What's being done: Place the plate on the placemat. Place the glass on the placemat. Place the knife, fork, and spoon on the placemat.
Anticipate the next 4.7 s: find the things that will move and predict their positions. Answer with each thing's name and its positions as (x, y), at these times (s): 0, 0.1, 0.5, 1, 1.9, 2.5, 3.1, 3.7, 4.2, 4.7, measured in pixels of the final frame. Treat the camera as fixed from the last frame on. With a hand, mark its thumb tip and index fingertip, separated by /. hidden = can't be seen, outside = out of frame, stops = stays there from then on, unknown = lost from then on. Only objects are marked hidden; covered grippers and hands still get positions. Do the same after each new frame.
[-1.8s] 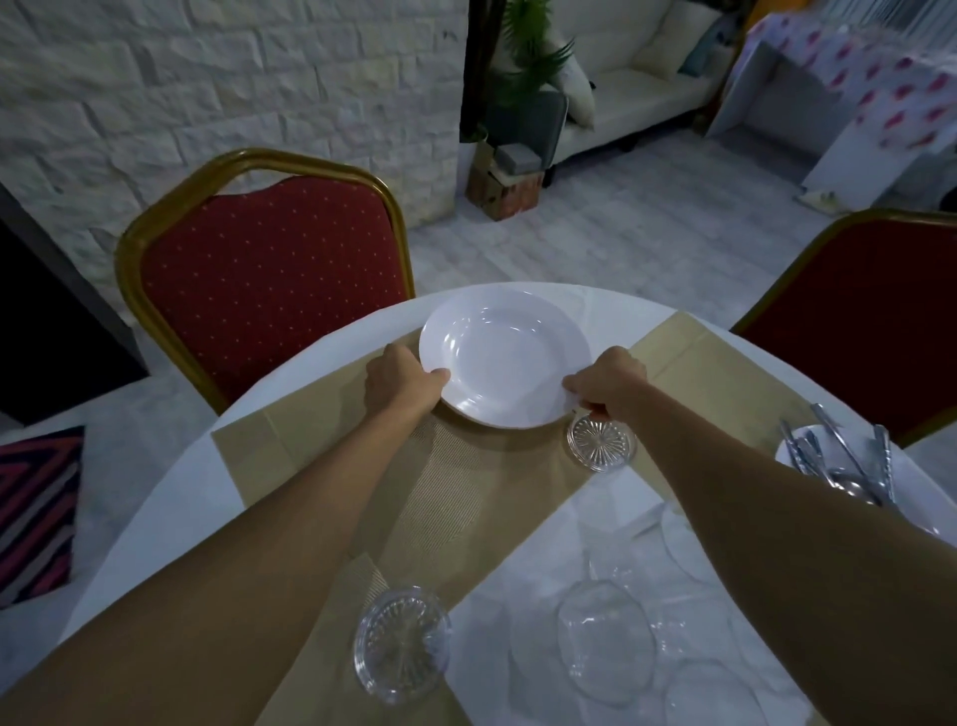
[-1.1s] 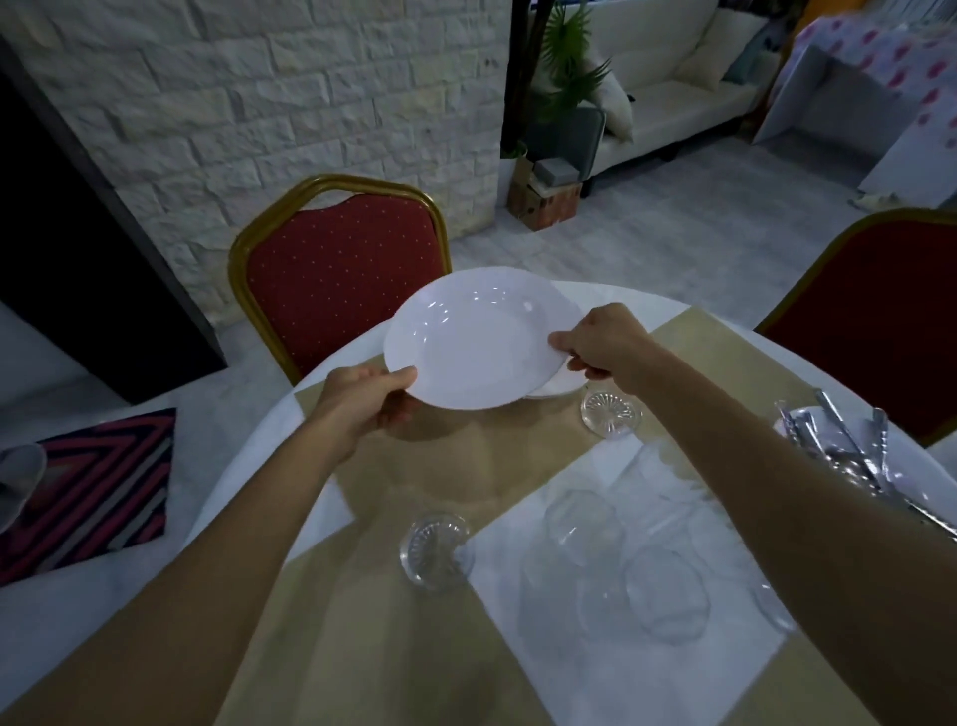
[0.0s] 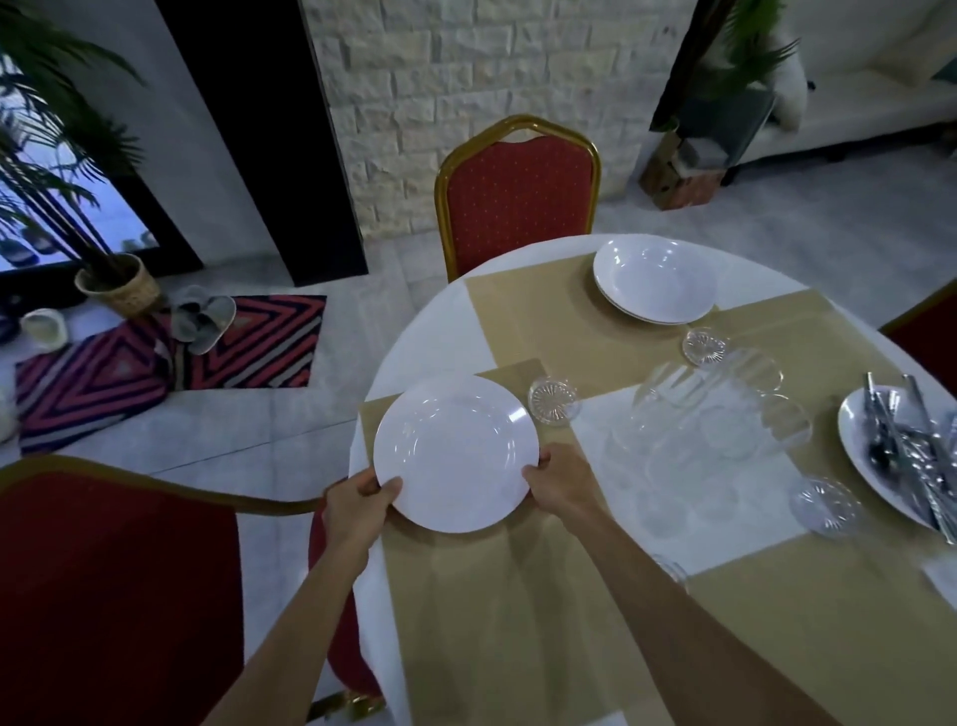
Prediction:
tall clear glass: (646, 412) (646, 412) (648, 409) (650, 405) (560, 368) (566, 375) stops
left hand: (397, 480)/(391, 468) (398, 479)/(387, 467) (521, 403)/(519, 382) (652, 413)/(652, 375) (562, 364)/(558, 326) (562, 425)/(569, 410) (822, 614)/(850, 615) outside (904, 486)/(929, 488) (895, 496)/(917, 496)
right hand: (533, 472)/(532, 482) (539, 472)/(542, 483) (640, 386)/(643, 373) (674, 402)/(691, 377) (566, 359)/(585, 321) (635, 416)/(653, 366) (888, 634)/(881, 592) outside outside/(951, 491) (951, 486)/(952, 478)

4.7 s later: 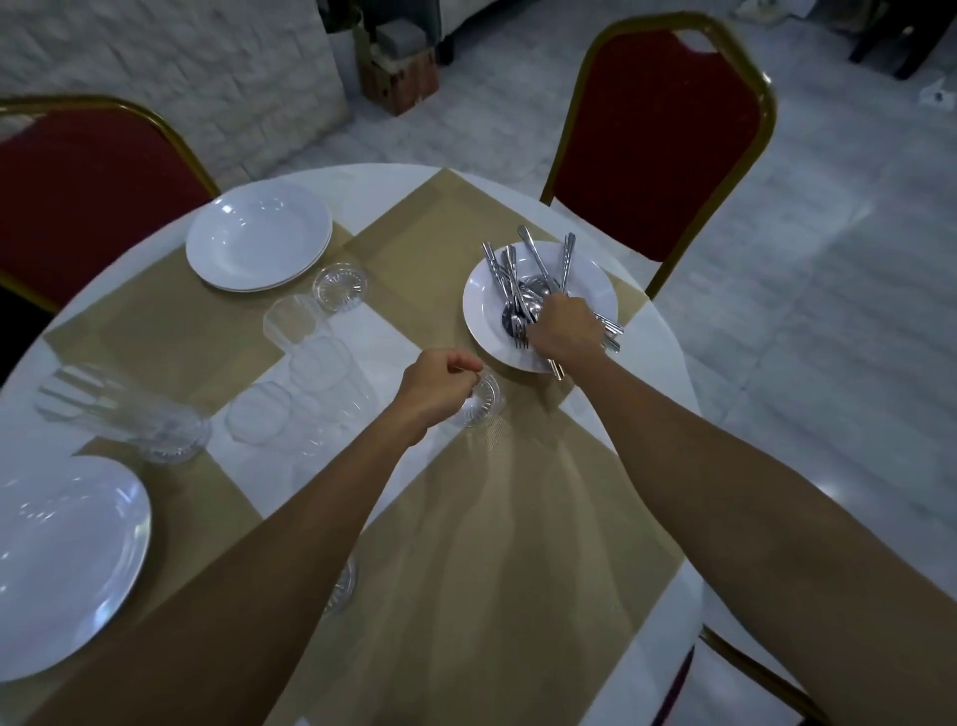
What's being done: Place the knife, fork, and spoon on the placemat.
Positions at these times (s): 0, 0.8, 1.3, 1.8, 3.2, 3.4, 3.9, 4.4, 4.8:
silver table knife: (586, 319) (469, 538) (282, 710) (157, 663) (159, 612) stops
left hand: (471, 376)/(484, 368) (422, 518)/(442, 530) (214, 708)/(219, 714) outside (42, 721)/(35, 714) (42, 722)/(35, 714) (41, 718)/(30, 716) (123, 687)/(126, 663) (334, 555)/(344, 522)
right hand: (544, 329)/(550, 317) (476, 581)/(479, 593) outside (168, 658)/(166, 654) (144, 663)/(179, 598) (144, 665)/(178, 596) (137, 681)/(156, 612) (178, 647)/(194, 581) (391, 552)/(397, 494)

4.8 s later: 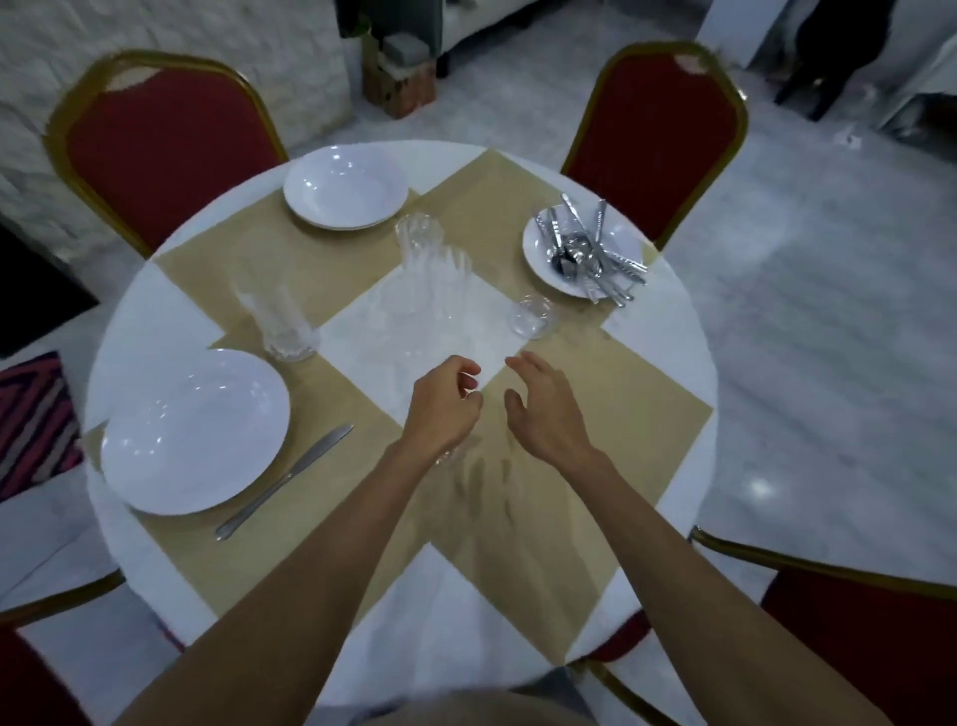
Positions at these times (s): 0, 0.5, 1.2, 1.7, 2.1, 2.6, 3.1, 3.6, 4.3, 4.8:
silver spoon: hidden (570, 227) (549, 231) (548, 270) (554, 290) (423, 455) (312, 570) (311, 580) (314, 591) (343, 558)
left hand: (474, 395)/(479, 374) (568, 294)/(564, 288) (533, 282)/(537, 278) (541, 301)/(541, 295) (540, 298)/(526, 289) (389, 478)/(392, 469) (283, 593)/(276, 589) (278, 638)/(278, 620) (290, 634)/(284, 626) (341, 527)/(344, 505)
right hand: (513, 396)/(511, 359) (602, 284)/(592, 283) (556, 249)/(560, 244) (561, 267)/(549, 269) (557, 288)/(547, 291) (444, 434)/(432, 436) (368, 506)/(362, 512) (354, 508)/(350, 512) (356, 518)/(352, 517) (416, 446)/(401, 447)

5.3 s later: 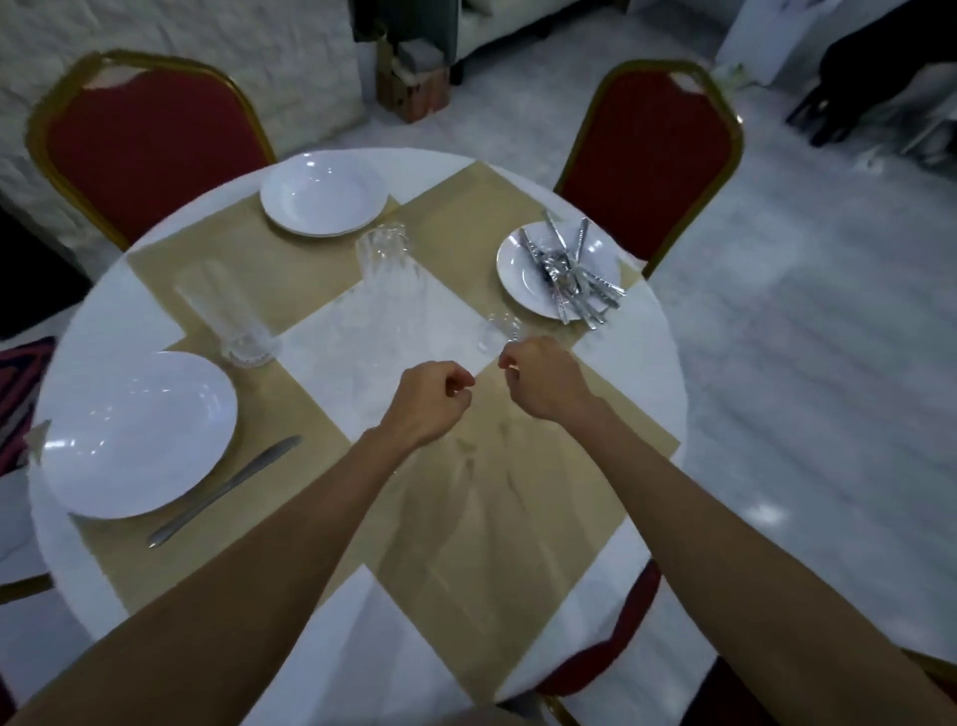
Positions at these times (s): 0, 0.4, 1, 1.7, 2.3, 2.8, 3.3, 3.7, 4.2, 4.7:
silver fork: hidden hidden hidden hidden (523, 253) (525, 260) (442, 436) (269, 498) (201, 562) (219, 556)
left hand: (464, 393)/(470, 382) (535, 314)/(540, 310) (519, 313)/(526, 311) (506, 315)/(515, 312) (503, 304)/(508, 299) (507, 279)/(506, 275) (403, 421)/(403, 413) (217, 510)/(225, 513) (134, 595)/(141, 586) (178, 598)/(180, 585)
right hand: (514, 369)/(501, 366) (573, 306)/(571, 312) (554, 280)/(554, 275) (551, 272)/(549, 257) (548, 260)/(542, 259) (525, 263)/(524, 270) (449, 445)/(447, 444) (304, 499)/(315, 492) (245, 539)/(245, 537) (247, 530)/(257, 510)

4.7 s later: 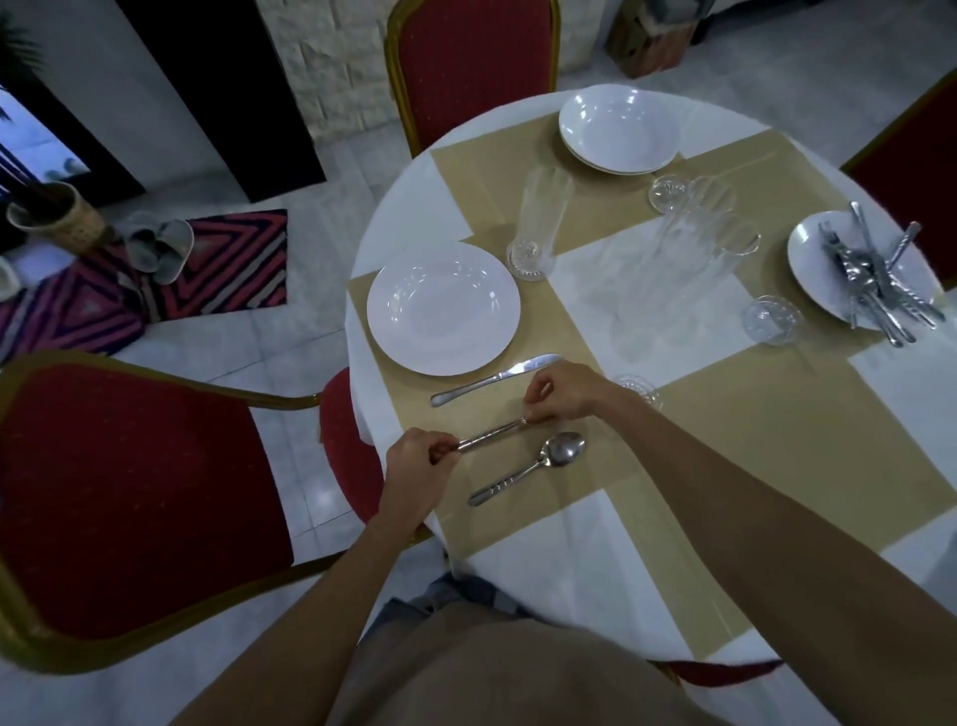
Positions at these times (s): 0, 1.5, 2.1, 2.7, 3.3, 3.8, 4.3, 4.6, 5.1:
left hand: (458, 454)/(459, 445) (474, 502)/(474, 488) (463, 485)/(460, 475) (464, 455)/(460, 447) (463, 455)/(459, 448) (461, 449)/(458, 444) stops
right hand: (524, 420)/(528, 406) (591, 456)/(588, 459) (599, 446)/(595, 447) (534, 434)/(524, 417) (538, 434)/(525, 419) (535, 432)/(523, 414) (531, 434)/(522, 415) (534, 434)/(520, 416) (569, 420)/(551, 403)

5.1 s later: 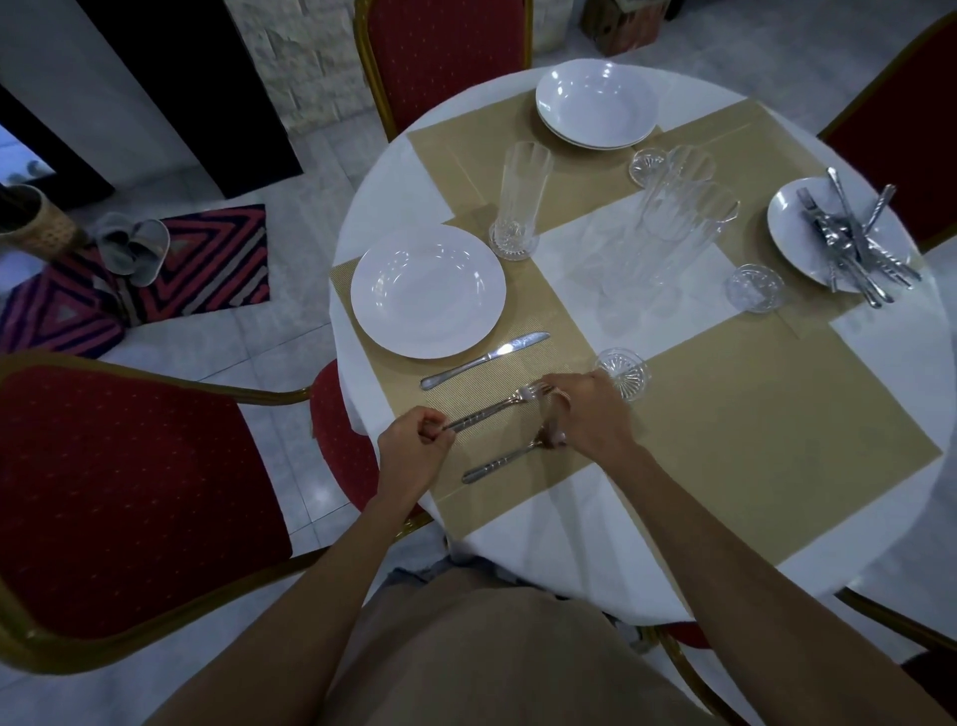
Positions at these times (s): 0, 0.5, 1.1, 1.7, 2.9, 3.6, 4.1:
left hand: (451, 432)/(445, 422) (473, 487)/(469, 471) (467, 480)/(466, 472) (468, 478)/(468, 471) (459, 426)/(455, 418) (431, 384)/(426, 375) (436, 401)/(426, 382)
right hand: (559, 395)/(541, 379) (583, 418)/(578, 409) (580, 422)/(579, 414) (580, 419)/(578, 413) (535, 412)/(526, 391) (501, 370)/(494, 346) (521, 375)/(511, 346)

